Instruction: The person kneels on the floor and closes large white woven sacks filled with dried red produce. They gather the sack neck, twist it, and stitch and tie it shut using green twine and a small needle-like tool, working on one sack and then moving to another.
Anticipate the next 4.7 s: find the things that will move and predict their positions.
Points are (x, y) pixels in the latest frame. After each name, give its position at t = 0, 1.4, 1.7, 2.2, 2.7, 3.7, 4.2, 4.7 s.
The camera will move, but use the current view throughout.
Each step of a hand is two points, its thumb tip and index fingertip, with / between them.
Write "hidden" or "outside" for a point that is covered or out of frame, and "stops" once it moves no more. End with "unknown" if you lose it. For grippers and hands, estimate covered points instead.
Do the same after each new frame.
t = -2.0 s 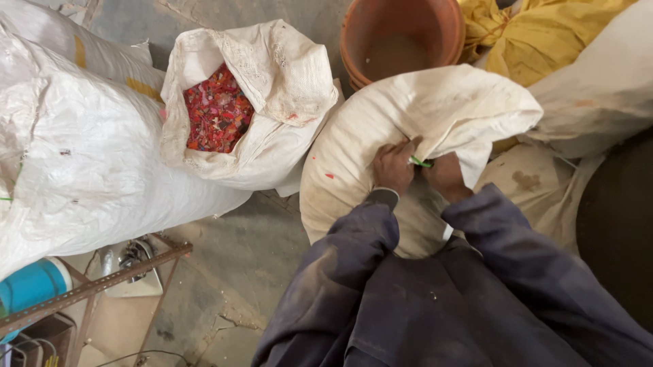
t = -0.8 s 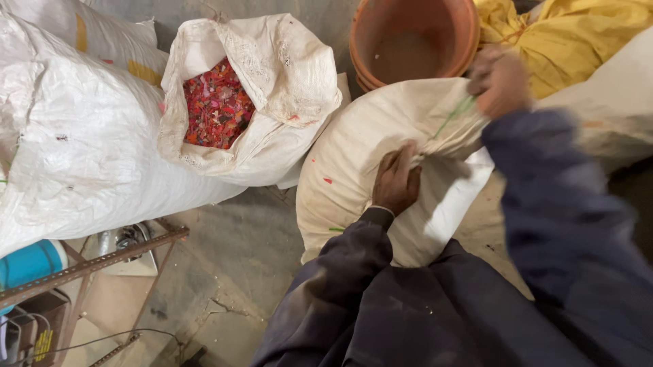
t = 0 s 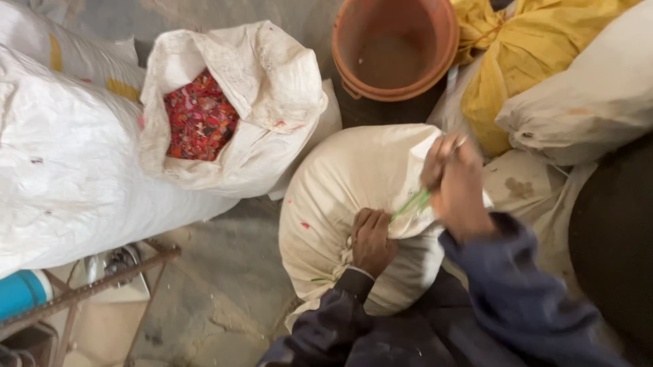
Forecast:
cream woven sack with red spot: (357, 204) (377, 179) (384, 169) (381, 172) (382, 169) (380, 168) (383, 169) (400, 182)
metal sack needle: hidden hidden hidden (510, 199) (445, 167) (408, 130) (443, 84) (495, 16)
green twine: (410, 205) (459, 111) (459, 120) (438, 178) (428, 182) (436, 182) (433, 115) (452, 89)
left hand: (396, 217)/(392, 200) (370, 238)/(356, 225) (387, 190)/(389, 178) (417, 143)/(411, 136) (418, 158)/(416, 149) (422, 167)/(428, 144) (420, 171)/(428, 143) (451, 90)/(446, 83)
right hand: (452, 133)/(450, 142) (514, 27)/(511, 44) (528, 41)/(524, 60) (504, 187)/(483, 189) (451, 175)/(450, 171) (413, 123)/(417, 118) (442, 81)/(448, 78) (472, 60)/(473, 65)

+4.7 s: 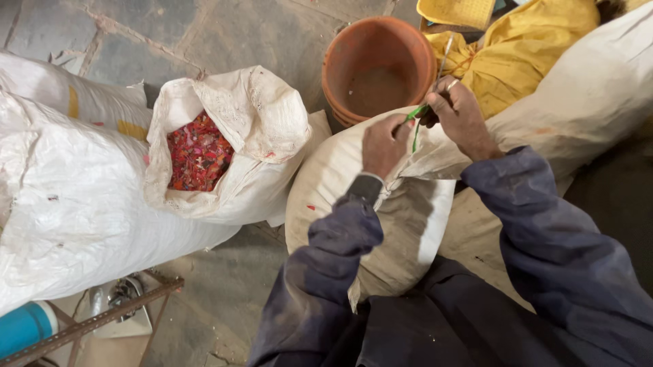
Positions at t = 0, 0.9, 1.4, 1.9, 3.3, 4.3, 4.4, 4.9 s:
cream woven sack with red spot: (377, 204) (370, 191) (375, 203) (382, 215) (375, 204) (378, 221) stops
metal sack needle: (445, 59) hidden hidden (525, 171) hidden hidden hidden (411, 224)
green twine: (416, 120) (423, 127) hidden hidden (424, 168) (439, 196) (432, 199) (407, 201)
left hand: (414, 121)/(410, 115) (437, 185)/(429, 143) (410, 132)/(416, 128) (379, 119)/(384, 123) (385, 151)/(395, 158) (410, 182)/(410, 178) (405, 179)/(406, 175) (404, 174)/(401, 174)
right hand: (431, 95)/(432, 99) (424, 92)/(431, 91) (437, 85)/(439, 86) (504, 192)/(499, 202) (473, 121)/(478, 136) (490, 204)/(489, 204) (469, 214)/(471, 210) (412, 216)/(404, 222)

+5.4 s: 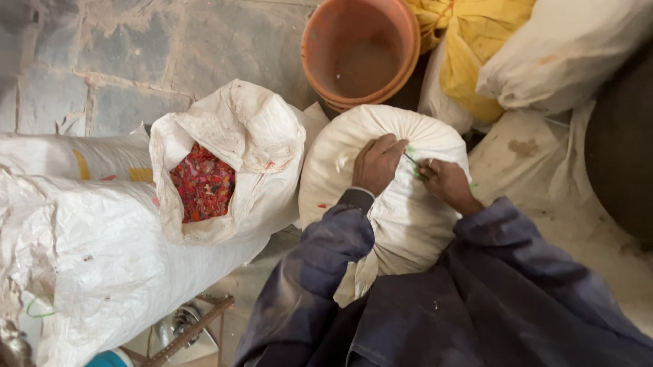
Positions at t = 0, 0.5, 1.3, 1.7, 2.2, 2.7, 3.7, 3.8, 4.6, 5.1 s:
cream woven sack with red spot: (386, 194) (381, 186) (378, 180) (370, 181) (370, 182) (371, 182) (387, 186) (387, 188) (387, 188) (380, 182)
metal sack needle: (412, 160) (417, 163) (419, 144) (406, 125) (390, 102) hidden hidden hidden hidden hidden
green twine: (413, 163) (408, 152) (404, 152) (406, 153) (395, 135) (406, 128) (425, 139) (422, 139) (410, 145) (400, 144)
left hand: (403, 155)/(405, 142) (403, 147)/(375, 133) (398, 145)/(395, 138) (399, 148)/(396, 140) (398, 144)/(396, 140) (398, 145)/(396, 136) (403, 145)/(406, 141) (401, 145)/(404, 140) (394, 155)/(393, 142) (379, 173)/(376, 172)
right hand: (418, 168)/(418, 164) (420, 164)/(418, 161) (417, 146)/(417, 145) (386, 136)/(393, 132) (391, 119)/(394, 115) (419, 95)/(419, 100) (456, 130)/(447, 128) (456, 135)/(441, 130) (435, 139)/(425, 135) (403, 148)/(399, 139)

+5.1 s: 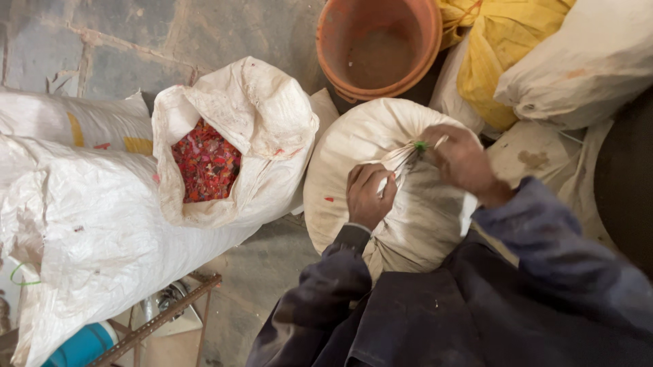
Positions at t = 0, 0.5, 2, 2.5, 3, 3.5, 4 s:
cream woven sack with red spot: (393, 183) (380, 205) (395, 227) (352, 251) (56, 282) stops
metal sack needle: hidden hidden (459, 179) (393, 210) (322, 244) (173, 271) (10, 238)
green twine: (419, 147) (421, 152) (436, 199) (434, 226) hidden hidden hidden
left hand: (394, 175)/(392, 174) (411, 164)/(414, 141) (425, 147)/(431, 145) (409, 175)/(418, 161) (227, 248)/(230, 236) (53, 314)/(56, 301) (22, 233)/(25, 234)
right hand: (422, 152)/(420, 141) (449, 136)/(438, 142) (438, 183)/(433, 190) (484, 236)/(483, 221) (313, 255)/(311, 257) (171, 287)/(180, 283) (12, 254)/(18, 254)

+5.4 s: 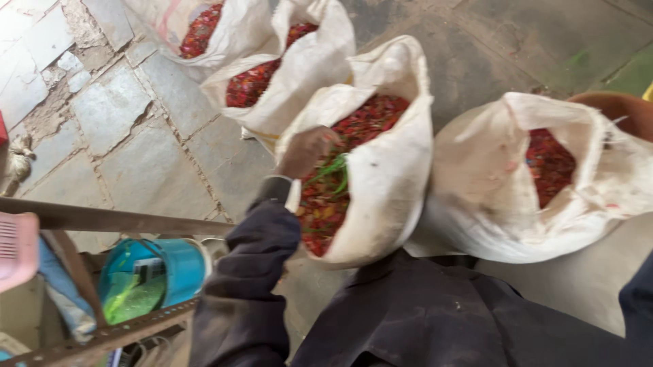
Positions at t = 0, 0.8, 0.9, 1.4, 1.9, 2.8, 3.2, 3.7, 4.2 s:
metal sack needle: hidden hidden hidden (627, 275) (635, 247) outside (652, 180) outside outside
green twine: (332, 168) (542, 231) (550, 233) (538, 205) (536, 154) (645, 160) outside outside (641, 167)
left hand: (325, 142)/(335, 143) (481, 171)/(484, 166) (487, 167)/(489, 160) (487, 131)/(488, 119) (468, 91)/(470, 81) (625, 166)/(616, 152) (629, 169)/(626, 171) (612, 178)/(609, 174) (602, 182)/(601, 177)
right hand: (610, 96)/(574, 101) (594, 280)/(575, 281) (606, 294)/(589, 294) (607, 280)/(595, 279) (607, 244)/(597, 244) (612, 181)/(605, 187) (625, 182)/(606, 191) outside outside/(638, 181)

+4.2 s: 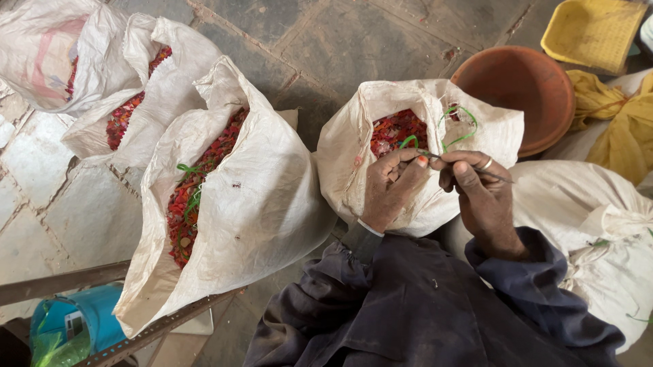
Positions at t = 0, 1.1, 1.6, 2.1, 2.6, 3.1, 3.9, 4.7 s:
white woven sack of red pieces: (408, 151) (408, 151) (406, 158) (404, 163) (404, 182) (406, 191) (390, 203) (389, 170)
metal sack needle: (474, 168) (529, 133) hidden hidden hidden (509, 163) (470, 200) hidden
green twine: (444, 145) (457, 151) (478, 104) hidden hidden hidden hidden hidden
left hand: (421, 163)/(426, 156) (438, 192)/(441, 186) (370, 238)/(375, 233) (342, 323)/(344, 314) (298, 139)/(306, 132) (330, 123)/(339, 133) (317, 171)/(318, 172) (354, 251)/(347, 225)
right hand: (461, 166)/(446, 158) (521, 130)/(517, 120) (427, 114)/(422, 117) unknown

